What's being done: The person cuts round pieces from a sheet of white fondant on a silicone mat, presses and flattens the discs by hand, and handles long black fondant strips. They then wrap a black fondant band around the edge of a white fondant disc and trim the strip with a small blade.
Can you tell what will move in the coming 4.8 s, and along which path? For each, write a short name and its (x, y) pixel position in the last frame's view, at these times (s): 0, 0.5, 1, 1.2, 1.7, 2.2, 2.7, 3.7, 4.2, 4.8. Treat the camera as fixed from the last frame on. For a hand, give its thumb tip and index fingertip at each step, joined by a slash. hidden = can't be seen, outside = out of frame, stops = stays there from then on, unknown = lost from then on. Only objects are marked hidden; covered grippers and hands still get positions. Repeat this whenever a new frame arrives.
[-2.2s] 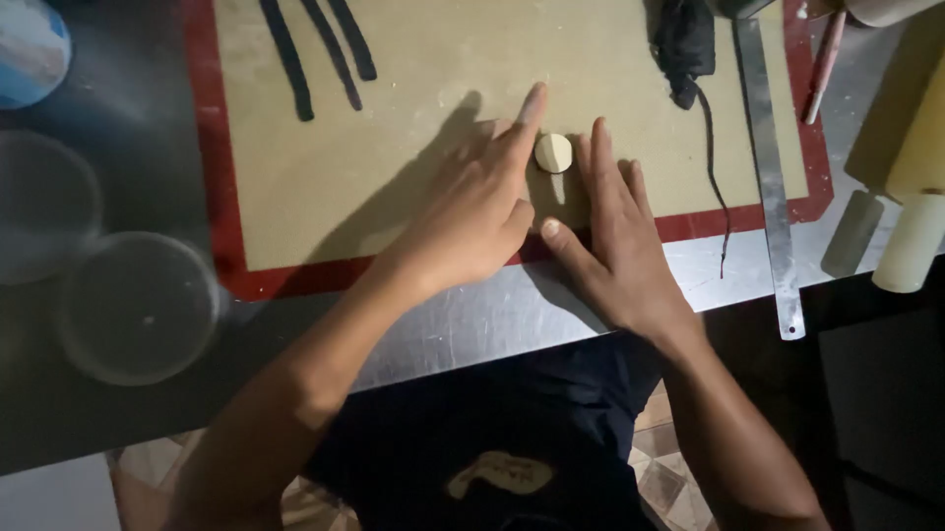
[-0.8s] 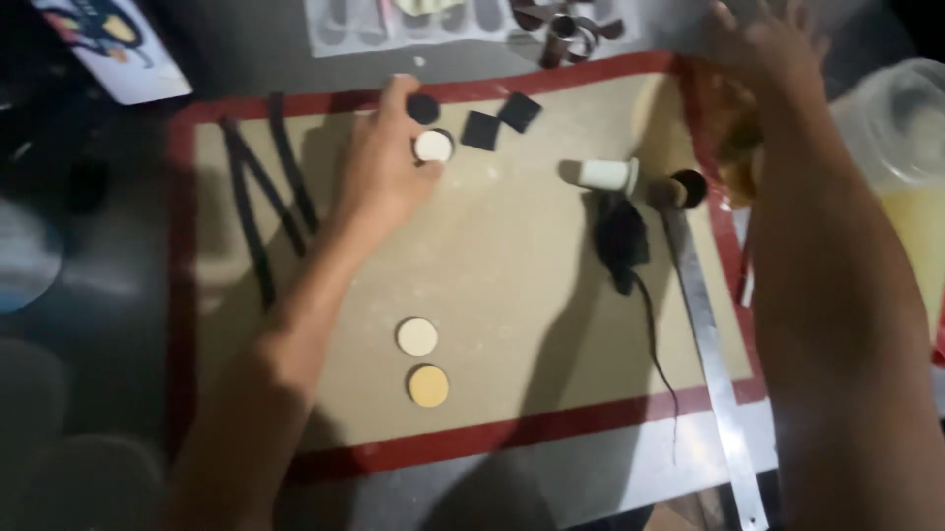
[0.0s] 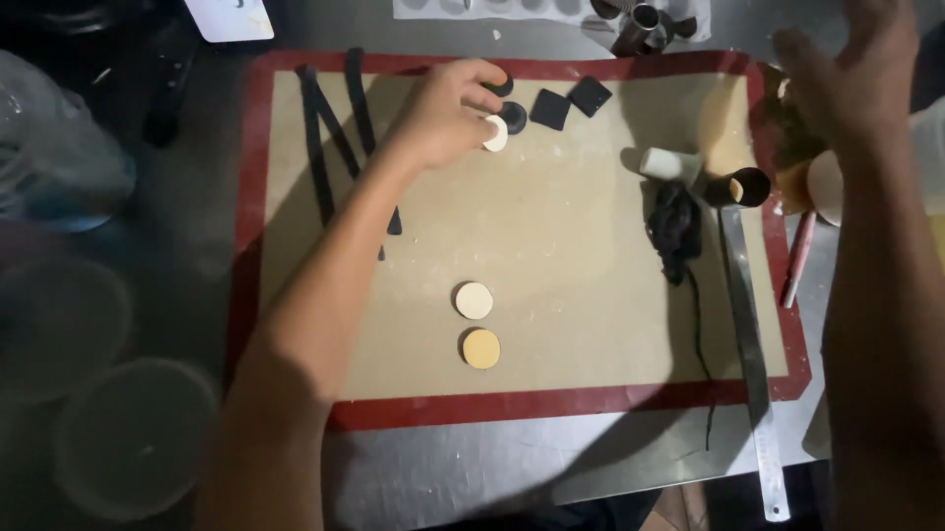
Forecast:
white fondant disc: (493, 133) (504, 155) (588, 258) (568, 270) (562, 273) (563, 276) (566, 278) (555, 283) (554, 291) (546, 285)
black fondant disc: (511, 117) (527, 145) (617, 272) (624, 290) (624, 290) (624, 290) (641, 293) (610, 306) stops
left hand: (492, 127)/(498, 74) (504, 152)/(528, 108) (583, 254)/(621, 222) (564, 269)/(601, 240) (562, 252)/(584, 230) (566, 256)/(581, 230) (568, 267)/(584, 231) (554, 272)/(573, 234) (553, 278)/(577, 239) (546, 285)/(571, 245)

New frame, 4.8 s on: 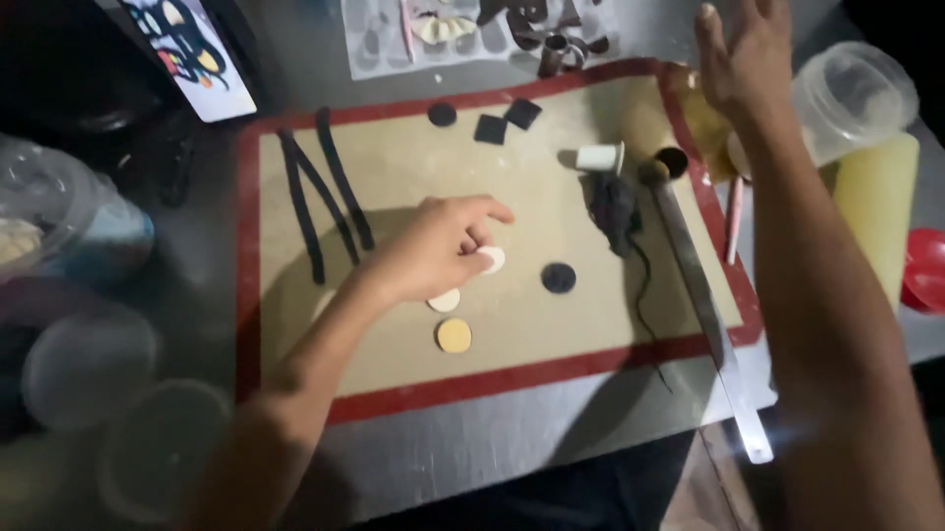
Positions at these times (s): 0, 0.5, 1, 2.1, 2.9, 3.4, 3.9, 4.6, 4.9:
white fondant disc: (489, 260) (507, 330) (507, 334) (574, 280) (571, 281) (571, 284) (570, 287) (569, 280) (568, 278)
left hand: (493, 263)/(511, 227) (513, 325)/(530, 278) (511, 330)/(529, 282) (571, 266)/(590, 235) (552, 262)/(568, 234) (538, 271)/(541, 241) (549, 310)/(522, 249) (552, 322)/(533, 256) (557, 315)/(534, 253)
right hand: (703, 40)/(711, 14) (561, 349)/(559, 275) (564, 349)/(568, 273) (612, 337)/(626, 281) (598, 346)/(608, 294) (581, 345)/(595, 284) (578, 330)/(616, 254) (568, 323)/(611, 247) (564, 324)/(608, 250)

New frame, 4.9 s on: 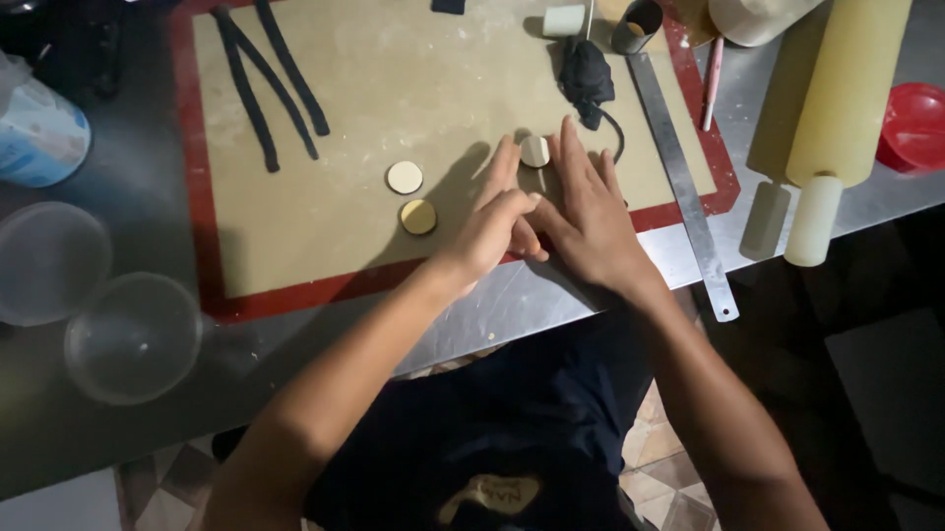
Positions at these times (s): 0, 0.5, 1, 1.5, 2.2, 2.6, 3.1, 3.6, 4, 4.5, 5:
left hand: (525, 194)/(502, 138) (514, 186)/(495, 129) (517, 182)/(496, 123) (518, 185)/(499, 132) (516, 183)/(500, 130) (516, 185)/(497, 129) (504, 164)/(488, 123) (505, 175)/(495, 130) (507, 170)/(497, 127) (501, 160)/(489, 121) (510, 161)/(496, 118)
right hand: (533, 204)/(576, 119) (536, 199)/(583, 113) (530, 202)/(574, 114) (534, 193)/(576, 103) (533, 192)/(582, 102) (535, 191)/(579, 104) (532, 197)/(579, 110) (529, 187)/(575, 101) stops

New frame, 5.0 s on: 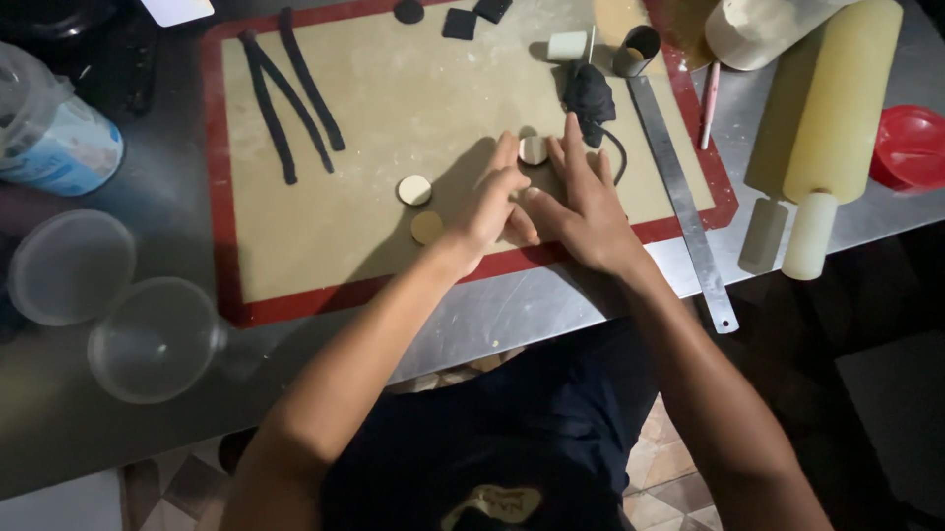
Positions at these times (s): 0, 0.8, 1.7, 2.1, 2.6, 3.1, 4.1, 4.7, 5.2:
white fondant disc: (533, 149) (530, 151) (489, 119) (463, 90) stops
cream fondant disc on black base: (413, 190) (413, 190) (413, 190) (417, 191) (383, 205) (382, 207) (379, 200) stops
yellow fondant disc on black base: (427, 227) (427, 227) (427, 227) (427, 227) (427, 227) (427, 227) (460, 195) stops
left hand: (516, 173)/(504, 134) (516, 169)/(503, 129) (357, 239)/(363, 200) (405, 218)/(437, 174) (379, 224)/(384, 189) (395, 222)/(383, 188) (397, 212)/(378, 165) (397, 146)/(394, 111) (446, 40)/(475, 22)
right hand: (535, 198)/(580, 117) (528, 192)/(552, 106) (507, 137)/(507, 50) (501, 230)/(491, 163) unknown

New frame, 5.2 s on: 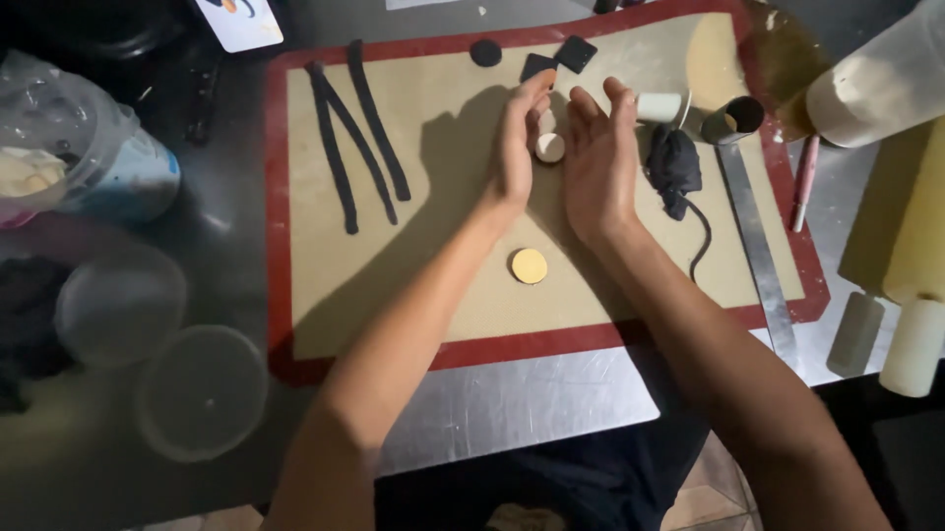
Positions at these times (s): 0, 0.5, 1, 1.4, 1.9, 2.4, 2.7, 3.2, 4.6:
left hand: (524, 97)/(553, 76) (518, 103)/(534, 80) (463, 220)/(466, 159) (446, 285)/(435, 219) (449, 285)/(433, 219) (524, 335)/(516, 264) (527, 339)/(512, 277) (521, 330)/(506, 253) (479, 301)/(444, 218)
right hand: (636, 104)/(606, 79) (637, 106)/(598, 85) (544, 310)/(540, 235) (517, 341)/(514, 258) (522, 334)/(516, 257) (539, 338)/(548, 241) (539, 329)/(553, 234) (531, 334)/(545, 236) (540, 323)/(549, 231)

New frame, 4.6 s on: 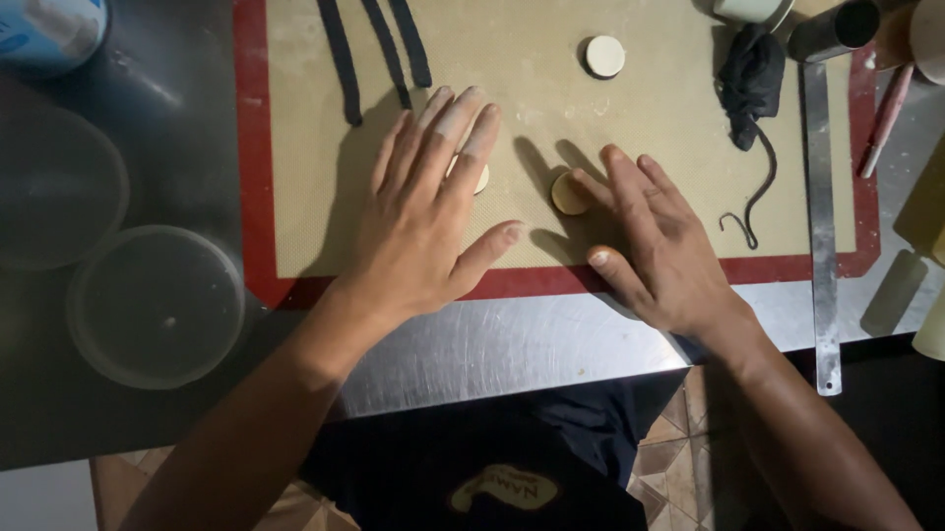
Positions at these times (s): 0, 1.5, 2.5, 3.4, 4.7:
left hand: (520, 225)/(485, 114) (447, 214)/(433, 87) (444, 215)/(439, 102) (441, 216)/(429, 82) (443, 217)/(434, 94)
right hand: (587, 258)/(616, 145) (476, 262)/(461, 146) (489, 261)/(481, 149) (478, 256)/(464, 150) (483, 258)/(472, 142)

